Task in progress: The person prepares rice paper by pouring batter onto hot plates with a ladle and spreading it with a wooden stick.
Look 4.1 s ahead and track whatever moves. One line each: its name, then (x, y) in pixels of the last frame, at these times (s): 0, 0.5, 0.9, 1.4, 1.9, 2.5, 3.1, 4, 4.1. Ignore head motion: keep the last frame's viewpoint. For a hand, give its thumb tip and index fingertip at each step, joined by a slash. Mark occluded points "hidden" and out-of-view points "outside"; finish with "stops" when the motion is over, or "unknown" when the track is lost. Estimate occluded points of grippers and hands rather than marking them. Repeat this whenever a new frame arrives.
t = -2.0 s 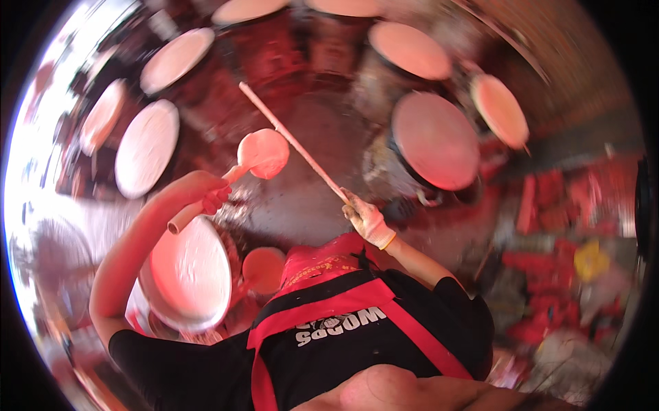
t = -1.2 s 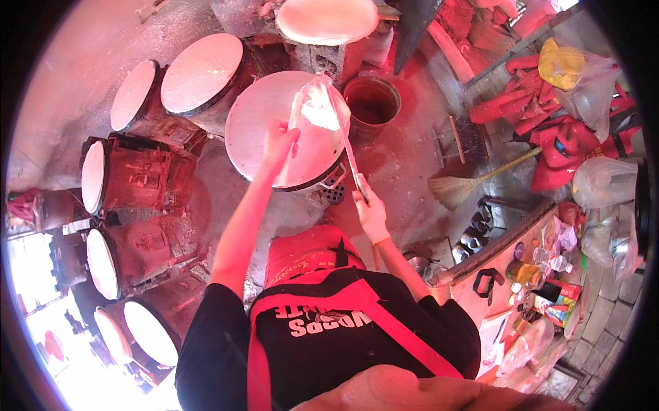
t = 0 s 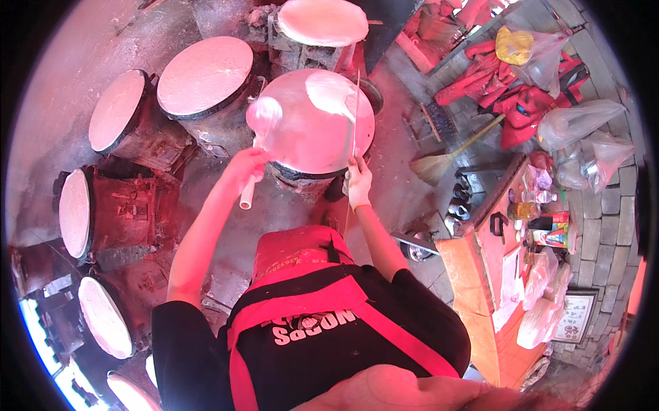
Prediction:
metal ladle with pale handle: (257, 147) (263, 173) (278, 213) (279, 238) (284, 266) (261, 233) (218, 287) (266, 248) (270, 247)
long flat wooden stick: (354, 152) (358, 143) (342, 137) (343, 136) (341, 123) (339, 160) (259, 153) (345, 174) (341, 174)
left hand: (272, 152)/(273, 154) (281, 179)/(281, 188) (270, 217)/(287, 213) (284, 243)/(291, 239) (286, 272)/(294, 270) (260, 238)/(268, 241) (224, 296)/(229, 296) (269, 256)/(275, 258) (272, 254)/(278, 257)
right hand: (349, 160)/(351, 153) (356, 151)/(354, 145) (362, 153)/(355, 145) (363, 142)/(354, 138) (363, 134)/(352, 128) (373, 182)/(363, 174) (259, 162)/(261, 154) (344, 179)/(341, 174) (341, 185)/(338, 181)

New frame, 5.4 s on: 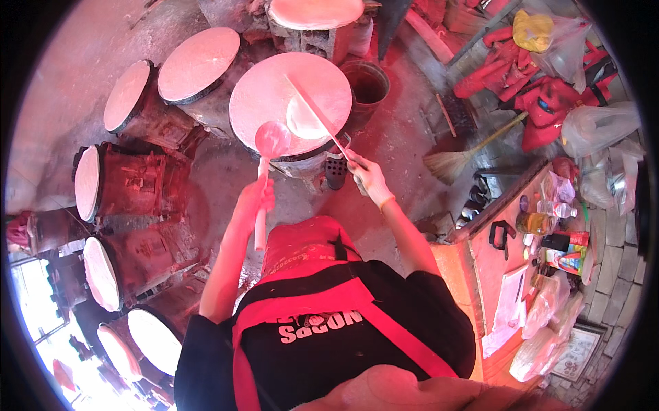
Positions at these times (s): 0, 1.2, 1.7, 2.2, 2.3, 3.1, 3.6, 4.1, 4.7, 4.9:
metal ladle with pale handle: (265, 177) (197, 207) (125, 236) (121, 287) (125, 294) (111, 311) (131, 363) (116, 353) (79, 271) (89, 265)
long flat wooden stick: (333, 139) (310, 182) (208, 147) (115, 232) (105, 275) (100, 307) (98, 323) (91, 312) (83, 226) (95, 225)
round rice paper sheet: (101, 273) (101, 273) (101, 273) (101, 273) (101, 273) (83, 317) (120, 357) (118, 352) stops
left hand: (265, 178)/(272, 183) (193, 212)/(203, 210) (125, 236)/(131, 235) (121, 287)/(124, 285) (125, 295)/(126, 290) (114, 312)/(109, 306) (132, 362)/(129, 357) (116, 353)/(116, 347) (80, 271)/(81, 275) (89, 262)/(91, 267)
right hand: (351, 163)/(348, 152) (336, 215)/(339, 198) (228, 174)/(228, 171) (124, 224)/(125, 219) (111, 246)/(109, 242) (69, 337)/(68, 336) (103, 329)/(103, 327) (91, 314)/(96, 312) (83, 215)/(84, 220) (100, 216)/(98, 218)

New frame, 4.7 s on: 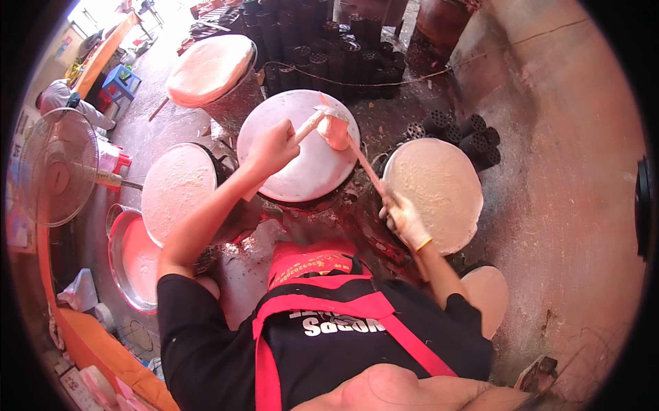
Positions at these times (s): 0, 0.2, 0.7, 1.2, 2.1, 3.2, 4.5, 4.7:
metal ladle with pale handle: (299, 136) (313, 138) (255, 119) (217, 219) (233, 246) (236, 265) (197, 284) (205, 278)
long flat wooden stick: (373, 177) (364, 187) (346, 183) (306, 152) (316, 156) (327, 187) (286, 203) (267, 210)
left hand: (296, 142)/(289, 138) (316, 142)/(308, 140) (255, 129)/(263, 129) (231, 230)/(232, 220) (225, 253)/(236, 248) (233, 266)/(244, 268) (197, 287)/(205, 289) (206, 282)/(214, 285)
right hand: (385, 199)/(381, 184) (366, 214)/(370, 198) (344, 186)/(349, 177) (307, 155)/(309, 149) (321, 164)/(320, 155) (354, 198)/(346, 192) (283, 201)/(281, 201) (269, 215)/(272, 205)

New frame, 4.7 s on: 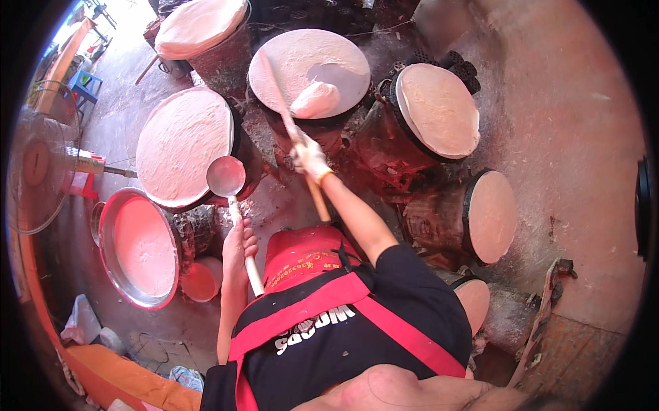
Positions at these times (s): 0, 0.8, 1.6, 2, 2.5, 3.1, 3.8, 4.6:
metal ladle with pale handle: (236, 216) (298, 171) (295, 159) (284, 122) (274, 121) (271, 158) (284, 116) (150, 133)
long flat wooden stick: (292, 134) (358, 120) (362, 123) (368, 138) (364, 121) (319, 115) (454, 18) outside
round rice paper sheet: (438, 110) (438, 110) (438, 110) (438, 110) (438, 110) (438, 110) (450, 80) (190, 9)
left hand: (238, 219)/(247, 222) (298, 175)/(307, 179) (300, 163)/(304, 168) (292, 127)/(290, 132) (279, 123)/(277, 129) (265, 162)/(277, 165) (277, 127)/(296, 122) (155, 137)/(160, 135)
right hand: (297, 137)/(296, 129) (348, 104)/(344, 100) (352, 108)/(351, 103) (363, 140)/(363, 131) (358, 128)/(358, 122) (353, 142)/(353, 130) (445, 58)/(443, 59) outside

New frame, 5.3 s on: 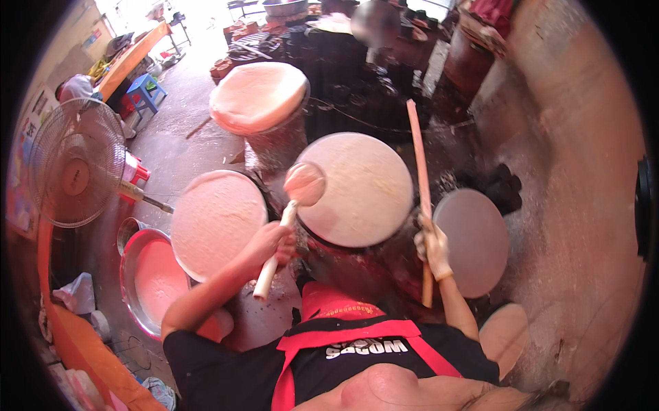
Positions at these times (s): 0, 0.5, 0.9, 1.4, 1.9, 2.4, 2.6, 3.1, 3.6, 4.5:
metal ladle with pale handle: (285, 221) (495, 244) (489, 249) (474, 230) (396, 258) (383, 275) (385, 284) (389, 306) (383, 308) (395, 292)
long flat wooden stick: (424, 200) (505, 298) (482, 297) (472, 288) (476, 295) (477, 277) (488, 279) (498, 267) (492, 254) (462, 295)
left hand: (293, 230)/(293, 229) (490, 248)/(490, 241) (487, 254)/(485, 247) (471, 240)/(465, 238) (403, 279)/(398, 284) (377, 279)/(381, 279) (385, 287)/(388, 290) (387, 309)/(393, 311) (380, 307)/(385, 312) (395, 293)/(393, 300)
right hand: (429, 221)/(419, 225) (500, 318)/(503, 307) (474, 306)/(482, 299) (470, 292)/(474, 287) (473, 292)/(478, 288) (479, 283)/(476, 279) (486, 284)/(486, 278) (495, 274)/(492, 269) (493, 267)/(488, 261) (468, 320)/(463, 313)

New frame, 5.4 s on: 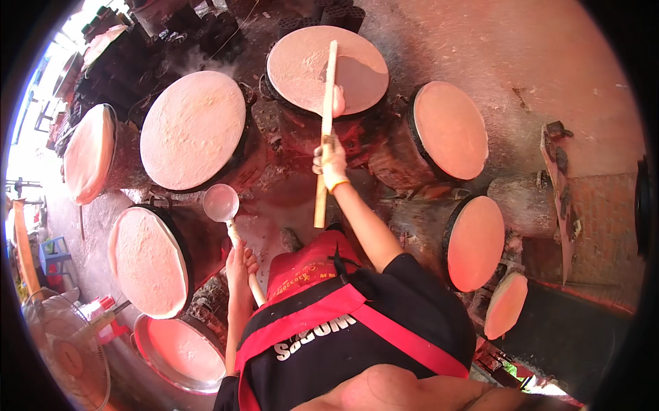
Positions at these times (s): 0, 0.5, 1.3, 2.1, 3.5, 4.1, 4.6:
metal ladle with pale handle: (234, 236) (276, 200) (297, 171) (296, 178) (292, 135) (249, 295) (221, 363)
long flat wooden stick: (326, 132) (373, 121) (383, 115) (380, 115) (346, 146) (284, 157) (169, 319)
left hand: (238, 240)/(245, 242) (283, 204)/(288, 206) (298, 178)/(304, 179) (300, 189)/(304, 189) (292, 134)/(299, 139) (247, 299)/(256, 293) (222, 361)/(226, 357)
right hand: (328, 136)/(326, 133) (373, 124)/(368, 121) (378, 109)/(373, 104) (374, 115)/(374, 109) (362, 156)/(359, 146) (314, 189)/(310, 179) (179, 310)/(171, 300)

